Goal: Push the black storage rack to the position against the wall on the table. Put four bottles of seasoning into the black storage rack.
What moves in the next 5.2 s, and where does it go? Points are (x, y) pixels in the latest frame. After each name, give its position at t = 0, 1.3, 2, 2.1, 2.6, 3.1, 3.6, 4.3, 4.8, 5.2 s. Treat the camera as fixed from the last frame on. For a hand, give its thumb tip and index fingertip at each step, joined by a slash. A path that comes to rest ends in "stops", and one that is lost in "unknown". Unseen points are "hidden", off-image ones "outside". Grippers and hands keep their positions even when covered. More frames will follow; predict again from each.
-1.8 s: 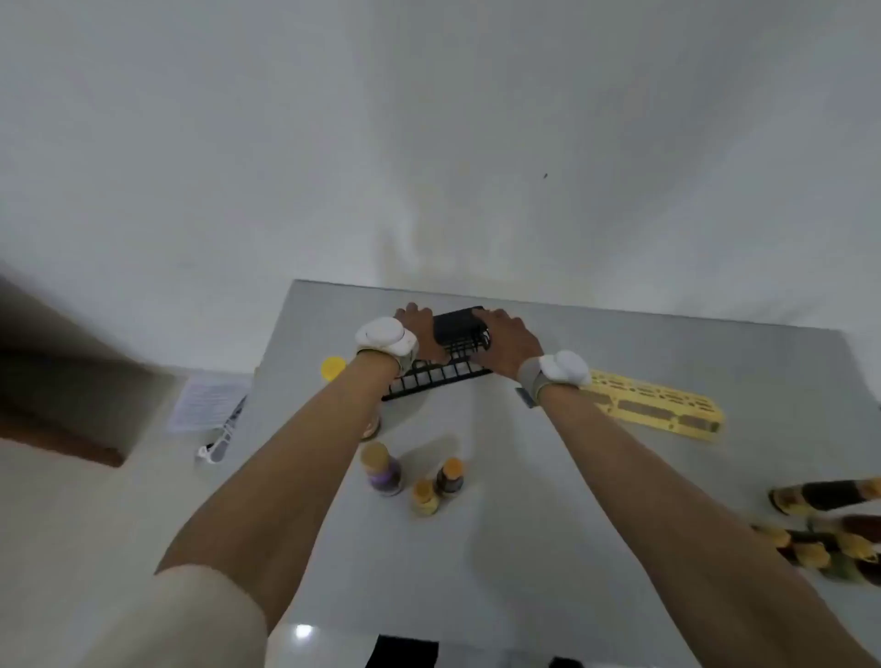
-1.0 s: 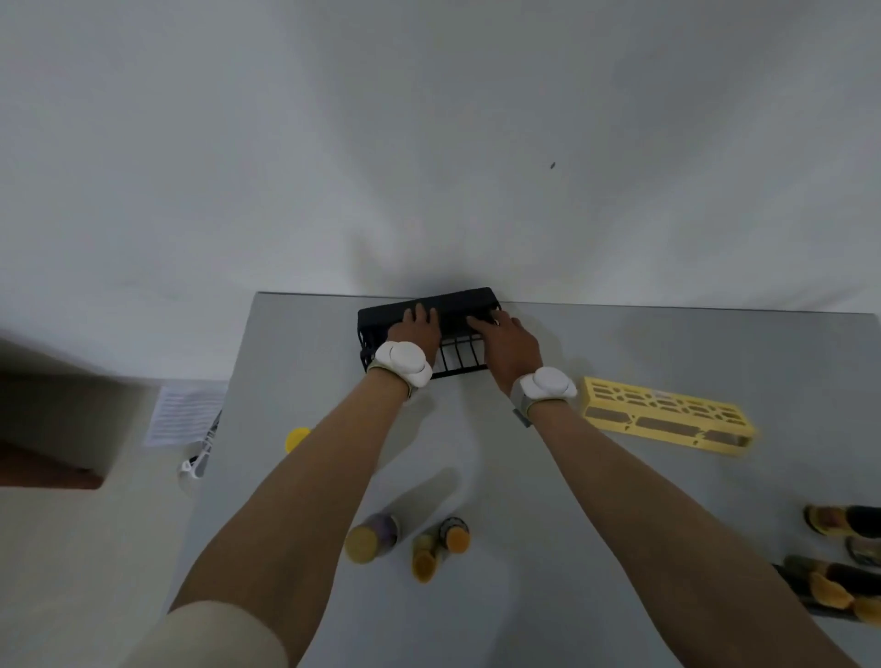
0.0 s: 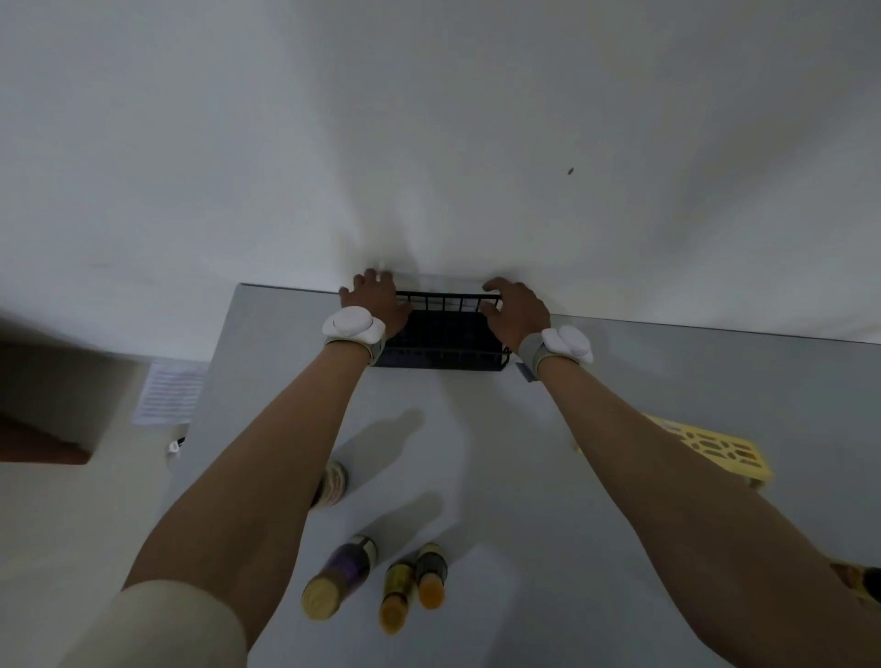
black wire storage rack: (440, 332) (420, 315) (423, 327) stops
large dark sauce bottle with yellow cap: (328, 485) (328, 485) (328, 485) (328, 485) (300, 487) (305, 486) (325, 417) (355, 263) (363, 280) (365, 277)
purple-label bottle with gold cap: (341, 574) (341, 574) (341, 574) (341, 574) (341, 574) (349, 560) (392, 442) (443, 277) (421, 292) (412, 292)
left hand: (409, 306)/(383, 278) (384, 329)/(339, 291) (322, 443)/(309, 376) (316, 478)/(307, 401) (267, 515)/(277, 469) (273, 505)/(273, 467) (288, 415)/(294, 358) (330, 217)/(342, 188) (336, 236)/(348, 213) (345, 227)/(357, 202)
right hand: (485, 300)/(486, 288) (445, 341)/(482, 276) (351, 444)/(405, 368) (329, 470)/(384, 400) (262, 640)/(309, 575) (327, 575)/(349, 537) (370, 437)/(392, 401) (436, 241)/(446, 226) (419, 265)/(421, 253) (400, 259)/(404, 250)

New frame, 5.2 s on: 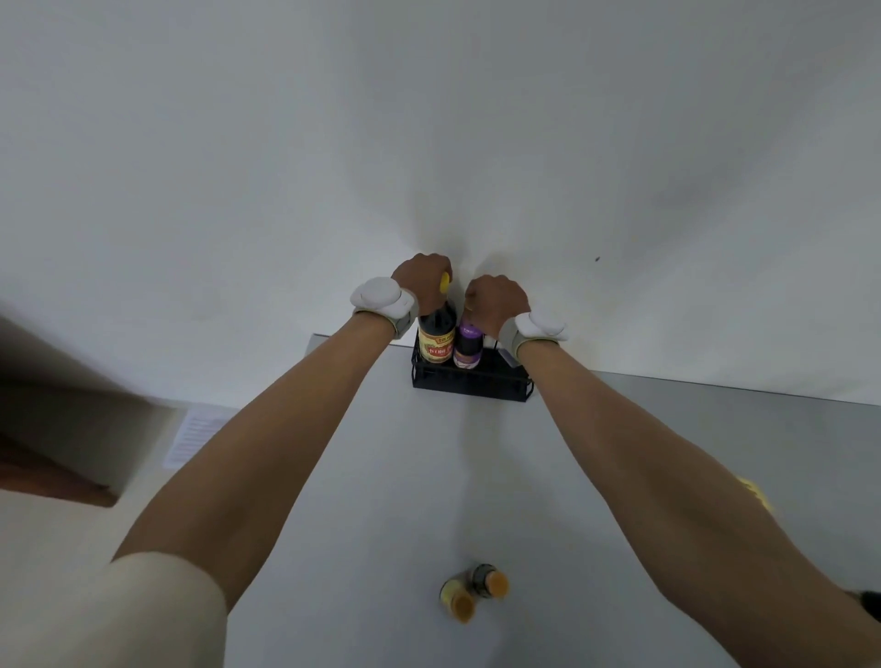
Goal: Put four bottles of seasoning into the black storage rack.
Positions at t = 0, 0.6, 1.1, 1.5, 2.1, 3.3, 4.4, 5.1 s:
purple-label bottle with gold cap: (468, 342) (471, 340) (472, 323) stops
small yellow-label bottle: (457, 599) (457, 599) (457, 599) (457, 599) (458, 602) (505, 340) (500, 350) (503, 352)
slim dark bottle with orange cap: (487, 581) (487, 581) (487, 581) (487, 581) (491, 576) (543, 338) (523, 346) (521, 347)
left hand: (437, 290)/(443, 273) (447, 290)/(448, 263) (440, 327)/(435, 269) (461, 493)/(452, 446) (467, 637)/(465, 598) (513, 336)/(499, 333) (511, 339)/(503, 331) (502, 338)/(500, 322)
right hand: (469, 315)/(470, 308) (463, 326)/(477, 300) (472, 372)/(500, 320) (499, 501)/(495, 470) (488, 615)/(490, 570) (550, 330)/(560, 321) (522, 341)/(526, 329) (527, 352)/(529, 336)

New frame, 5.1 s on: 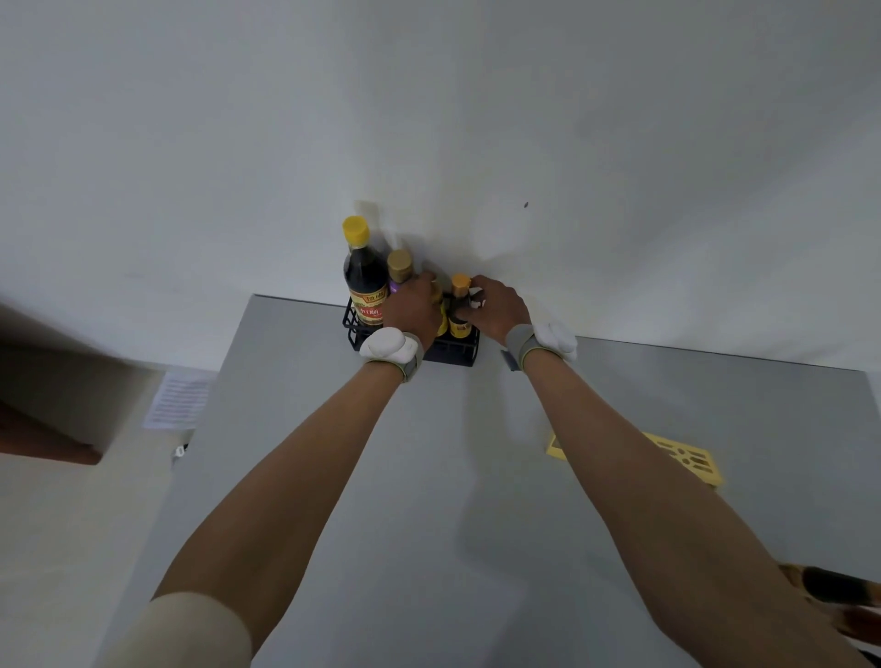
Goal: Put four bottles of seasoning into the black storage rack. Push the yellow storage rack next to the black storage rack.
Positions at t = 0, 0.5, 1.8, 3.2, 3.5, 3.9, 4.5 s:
yellow plastic storage rack: (640, 459) (640, 459) (640, 459) (620, 424) (586, 380) (579, 348) (577, 344)
left hand: (431, 297)/(431, 280) (429, 292)/(434, 275) (421, 324)/(427, 300) (578, 424)/(539, 398) (536, 378)/(508, 364) (528, 335)/(509, 363) (517, 318)/(508, 353)
right hand: (458, 312)/(463, 295) (453, 309)/(462, 283) (480, 341)/(502, 307) (669, 423)/(706, 412) (654, 368)/(663, 375) (657, 329)/(644, 349) (652, 336)/(649, 348)

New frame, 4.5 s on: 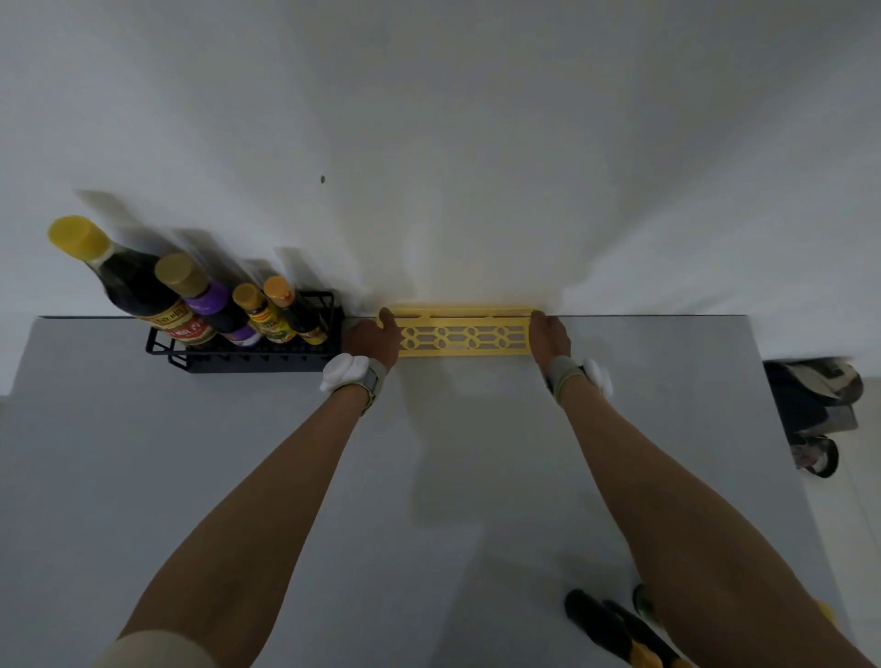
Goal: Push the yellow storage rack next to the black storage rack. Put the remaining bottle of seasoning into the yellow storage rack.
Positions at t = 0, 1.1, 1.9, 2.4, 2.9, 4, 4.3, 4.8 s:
small dark bottle with bright green label: (603, 624) (603, 624) (603, 624) (593, 618) (472, 454) (396, 328) (396, 329) (382, 309)
small dark bottle with green-yellow label: (647, 639) (647, 639) (647, 639) (642, 642) (560, 467) (426, 327) stops
left hand: (386, 309)/(384, 350) (557, 444)/(527, 418) outside/(655, 647) outside/(639, 639) (500, 483)/(498, 454) (386, 320)/(398, 300) (389, 325)/(399, 292) (481, 356)/(479, 308)
right hand: (538, 312)/(539, 321) (627, 423)/(625, 389) outside/(668, 642) outside/(657, 630) (584, 479)/(582, 441) (425, 318)/(428, 305) (426, 327)/(434, 297) (555, 377)/(564, 332)

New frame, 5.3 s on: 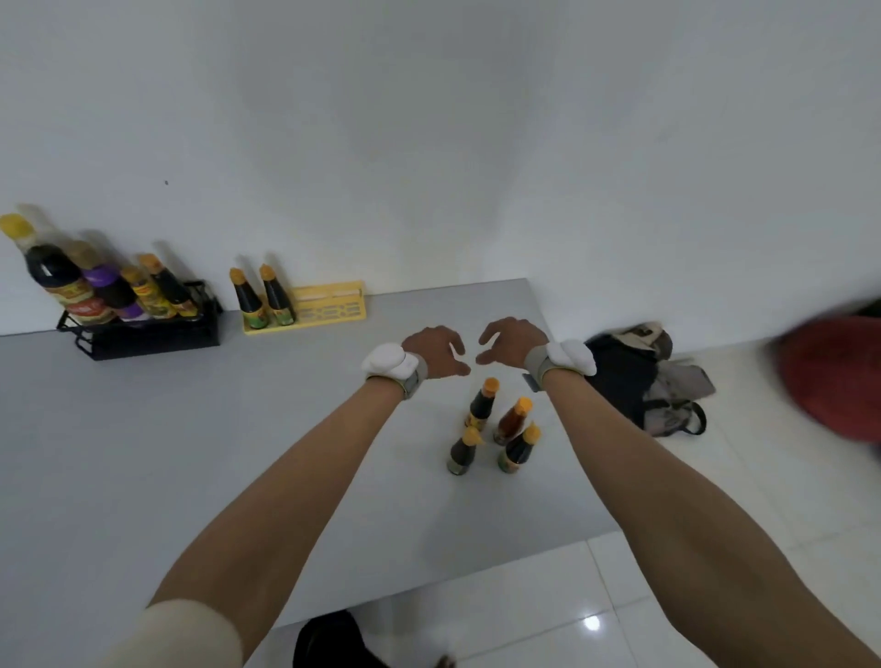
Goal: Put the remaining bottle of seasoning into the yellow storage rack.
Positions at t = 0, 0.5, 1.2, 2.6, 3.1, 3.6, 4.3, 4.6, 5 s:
small dark bottle with pale green label: (464, 450) (463, 453) (359, 344) (306, 303) (307, 305) (300, 290) stops
small dark bottle with yellow label: (482, 404) (480, 404) (405, 327) (322, 290) stops
left hand: (470, 371)/(460, 356) (480, 449)/(472, 434) (359, 318)/(351, 316) (302, 271)/(288, 270) (297, 277)/(295, 262) (342, 286)/(338, 261) (485, 391)/(476, 362) (513, 419)/(507, 390) (529, 422)/(533, 395)
right hand: (475, 362)/(482, 347) (484, 392)/(483, 381) (403, 305)/(406, 298) (310, 271)/(319, 265) (311, 275)/(319, 256) (379, 297)/(386, 277) (506, 385)/(511, 364) (515, 411)/(527, 392) (525, 430)/(538, 425)

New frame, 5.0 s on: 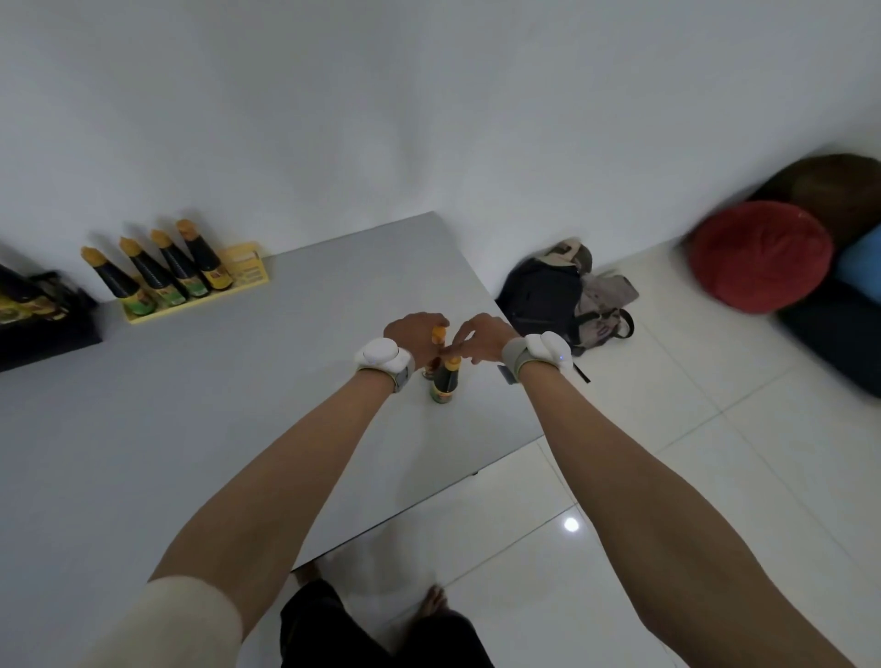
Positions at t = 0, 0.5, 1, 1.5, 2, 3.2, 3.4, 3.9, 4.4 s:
small red sauce bottle with orange cap: (435, 353) (423, 355) (336, 327) (227, 245) (211, 233) (203, 243) stops
small dark bottle with green-orange label: (446, 379) (444, 376) (378, 332) (275, 257) (246, 238) (233, 244) (227, 247) stops
left hand: (443, 347)/(445, 319) (417, 332)/(422, 325) (326, 304)/(327, 292) (214, 221)/(219, 213) (198, 212)/(204, 208) (184, 248)/(183, 240) (183, 248)/(180, 241) (178, 244)/(179, 238) (143, 263)/(142, 237)
right hand: (439, 354)/(454, 348) (440, 370)/(439, 354) (371, 317)/(374, 304) (260, 235)/(263, 224) (230, 216)/(235, 209) (218, 233)/(220, 221) (200, 235)/(205, 218) (195, 239)/(201, 229) (194, 241)/(196, 219)

